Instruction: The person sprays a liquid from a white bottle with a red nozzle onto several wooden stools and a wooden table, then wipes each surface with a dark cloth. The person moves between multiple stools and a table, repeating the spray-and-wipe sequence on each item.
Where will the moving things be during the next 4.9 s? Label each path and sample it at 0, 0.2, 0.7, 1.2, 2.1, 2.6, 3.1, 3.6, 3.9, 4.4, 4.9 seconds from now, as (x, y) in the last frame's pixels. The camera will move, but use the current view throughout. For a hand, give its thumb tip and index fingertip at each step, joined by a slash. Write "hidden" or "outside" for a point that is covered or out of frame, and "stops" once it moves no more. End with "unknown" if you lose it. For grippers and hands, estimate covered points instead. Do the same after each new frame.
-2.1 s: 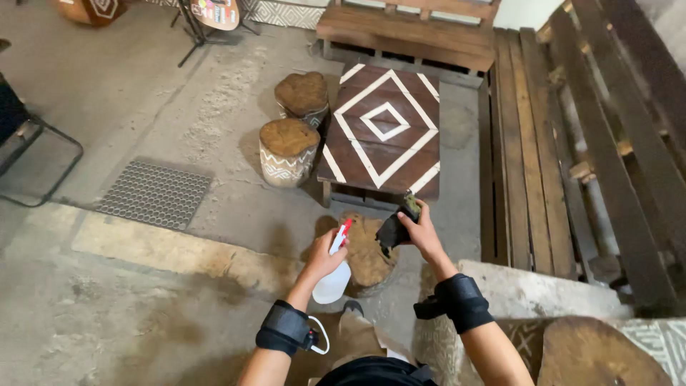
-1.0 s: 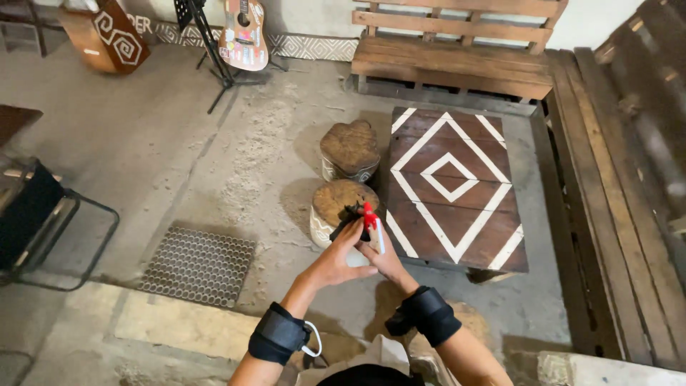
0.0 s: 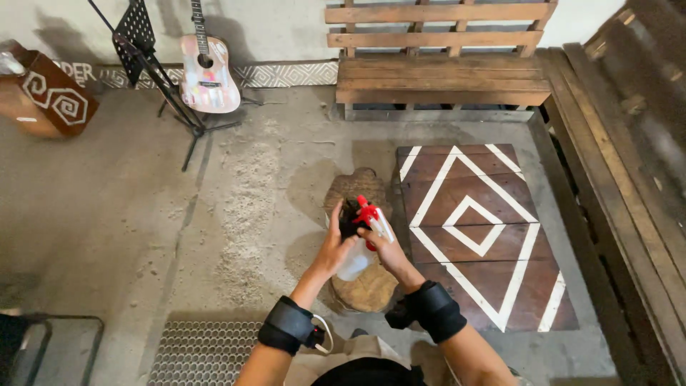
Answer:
white spray bottle with red nozzle: (364, 240) (364, 204) (309, 171) (299, 175) (340, 174) (340, 168) (337, 158) (339, 160) stops
dark black and green cloth: (349, 217) (353, 185) (317, 159) (327, 191) (361, 206) (371, 198) (378, 186) (347, 176) (369, 188) (362, 165) (348, 195)
left hand: (355, 238)/(341, 200) (370, 239)/(354, 183) (317, 182)/(320, 158) (298, 178)/(313, 169) (339, 176)/(345, 174) (337, 169)/(343, 169) (336, 158)/(341, 160) (337, 160)/(342, 161) (337, 160)/(342, 161) (337, 158)/(343, 158) (343, 161)/(349, 161)
right hand: (360, 232)/(360, 212) (352, 203)/(361, 186) (290, 180)/(321, 146) (322, 194)/(335, 187) (362, 207)/(370, 209) (369, 199)/(383, 202) (371, 187)/(383, 184) (338, 179)/(348, 171) (362, 194)/(373, 186) (356, 171)/(363, 160) (343, 202)/(349, 193)

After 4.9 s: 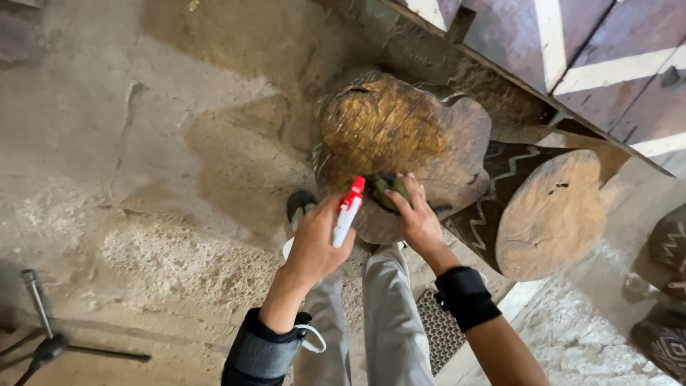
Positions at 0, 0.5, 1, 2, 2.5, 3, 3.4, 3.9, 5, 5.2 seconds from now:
white spray bottle with red nozzle: (345, 217) (431, 217) (418, 215) (407, 223) (418, 224) (432, 241) (449, 255) (431, 267) (404, 290) (386, 287)
dark black and green cloth: (388, 191) (455, 196) (481, 148) (427, 96) (466, 152) (440, 140) (503, 204) (484, 170) (397, 223) (419, 233)
left hand: (349, 221)/(352, 199) (430, 231)/(425, 203) (418, 224)/(418, 203) (407, 230)/(409, 209) (419, 236)/(415, 223) (433, 249)/(429, 234) (449, 268)/(443, 248) (430, 274)/(426, 263) (405, 299)/(403, 286) (387, 296)/(384, 282)
right hand: (402, 212)/(388, 191) (448, 219)/(460, 192) (465, 164)/(500, 143) (436, 125)/(434, 83) (482, 173)/(469, 151) (459, 166)/(449, 135) (512, 225)/(513, 200) (488, 192)/(496, 164) (402, 247)/(392, 226) (437, 245)/(418, 233)

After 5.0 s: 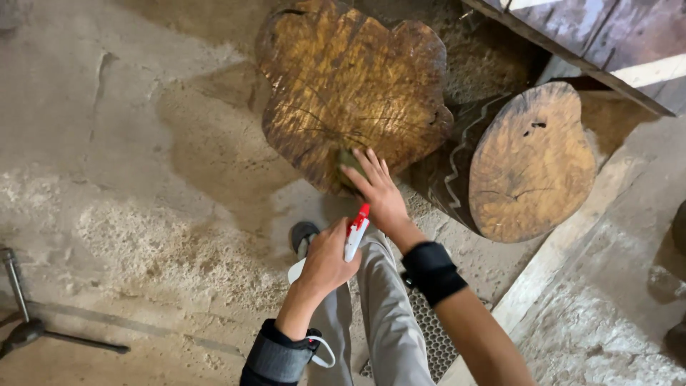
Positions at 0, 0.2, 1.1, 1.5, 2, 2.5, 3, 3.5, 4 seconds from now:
white spray bottle with red nozzle: (355, 235) (336, 233) (268, 228) (266, 235) (319, 245) (319, 244) (303, 249) (299, 230) (298, 190)
dark black and green cloth: (352, 167) (380, 183) (270, 142) (331, 129) (376, 127) (370, 127) (377, 166) (300, 162) (372, 113)
left hand: (356, 244)/(353, 229) (337, 242)/(334, 228) (275, 234)/(270, 216) (273, 242)/(267, 226) (323, 252)/(319, 238) (321, 251)/(315, 241) (306, 256)/(303, 238) (302, 238)/(297, 221) (300, 198)/(298, 184)
right hand: (360, 196)/(344, 167) (401, 197)/(377, 181) (286, 150)/(265, 119) (354, 115)/(334, 100) (382, 143)/(379, 115) (359, 157)/(363, 127) (410, 173)/(388, 152) (311, 197)/(288, 171) (373, 119)/(371, 79)

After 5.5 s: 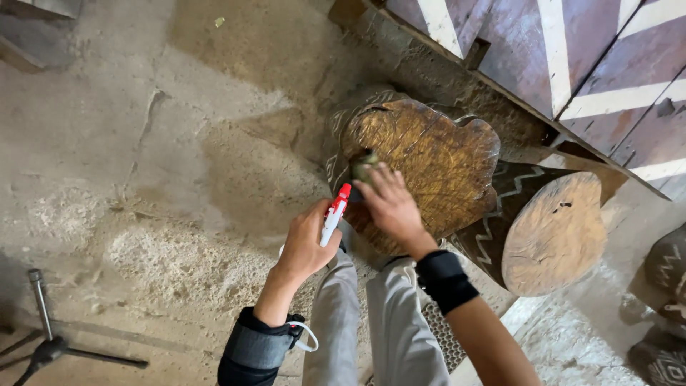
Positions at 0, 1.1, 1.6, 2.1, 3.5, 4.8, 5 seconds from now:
white spray bottle with red nozzle: (333, 218) (377, 241) (417, 261) (425, 275) (374, 292) (409, 277) (397, 283)
dark black and green cloth: (364, 169) (364, 191) (465, 131) (477, 191) (425, 251) (452, 179) (422, 213)
left hand: (335, 227)/(335, 208) (379, 249)/(382, 224) (418, 269)/(421, 252) (428, 285)/(432, 262) (377, 301)/(380, 283) (413, 285)/(412, 268) (401, 290)/(402, 271)
right hand: (373, 196)/(359, 178) (373, 227)/(355, 208) (469, 154)/(467, 125) (464, 215)/(479, 192) (468, 229)/(458, 220) (419, 210)/(432, 182) (400, 248)/(401, 221)

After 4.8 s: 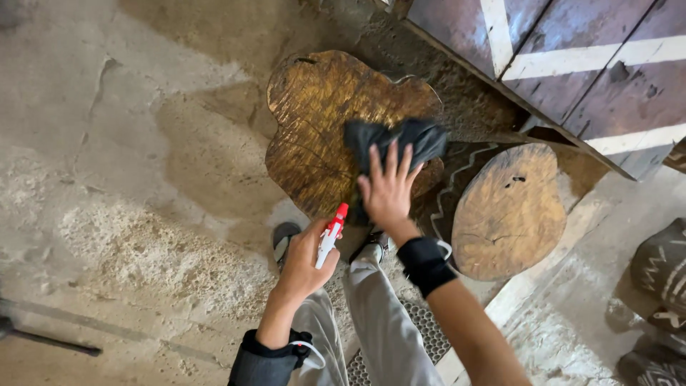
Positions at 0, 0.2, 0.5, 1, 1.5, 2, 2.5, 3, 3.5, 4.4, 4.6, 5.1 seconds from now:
white spray bottle with red nozzle: (330, 238) (319, 246) (313, 247) (289, 231) (335, 259) (460, 277) (486, 264) (484, 257) (478, 258) (470, 219) (478, 209) (510, 199)
dark black and green cloth: (394, 144) (366, 182) (360, 157) (330, 96) (406, 230) (536, 283) (553, 267) (549, 212) (480, 248) (485, 201) (537, 217) (507, 167)
left hand: (333, 247)/(335, 229) (322, 253)/(325, 233) (315, 254)/(317, 232) (292, 239)/(295, 223) (337, 266)/(339, 242) (458, 284)/(464, 269) (484, 270)/(487, 258) (483, 265)/(484, 250) (482, 265)/(479, 251) (467, 227)/(470, 207) (475, 216)/(474, 205) (506, 204)/(510, 192)
right hand: (360, 177)/(373, 146) (341, 219)/(342, 190) (354, 193)/(350, 157) (288, 134)/(307, 90) (413, 244)/(408, 228) (552, 299)/(559, 284) (565, 282)/(576, 268) (532, 222)/(544, 199) (478, 272)/(478, 247) (459, 231)/(467, 197) (514, 235)/(527, 211) (478, 187)/(488, 155)

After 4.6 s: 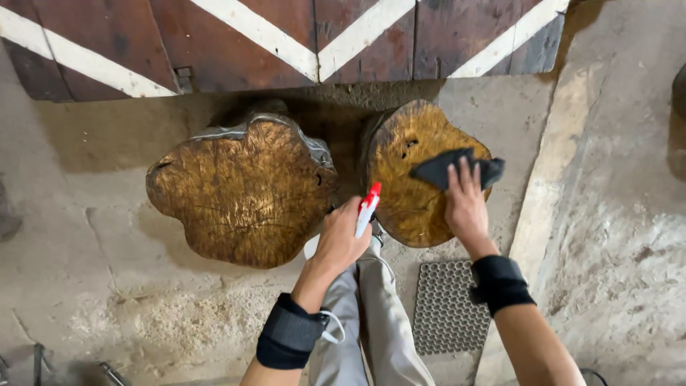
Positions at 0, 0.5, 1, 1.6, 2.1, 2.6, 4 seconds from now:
white spray bottle with red nozzle: (367, 212) (374, 200) (405, 206) (386, 242) (380, 278) (395, 283) (442, 294)
dark black and green cloth: (456, 169) (395, 146) (450, 119) (451, 139) (403, 204) (476, 174) (431, 215)
left hand: (365, 220)/(362, 210) (372, 206)/(372, 192) (407, 217)/(401, 197) (389, 248)/(385, 232) (382, 285)/(375, 272) (397, 292)/(391, 282) (448, 300)/(439, 290)
right hand: (444, 196)/(443, 169) (379, 177)/(368, 147) (435, 134)/(441, 103) (440, 170)/(432, 148) (406, 250)/(383, 236) (457, 195)/(460, 172) (449, 256)/(427, 246)

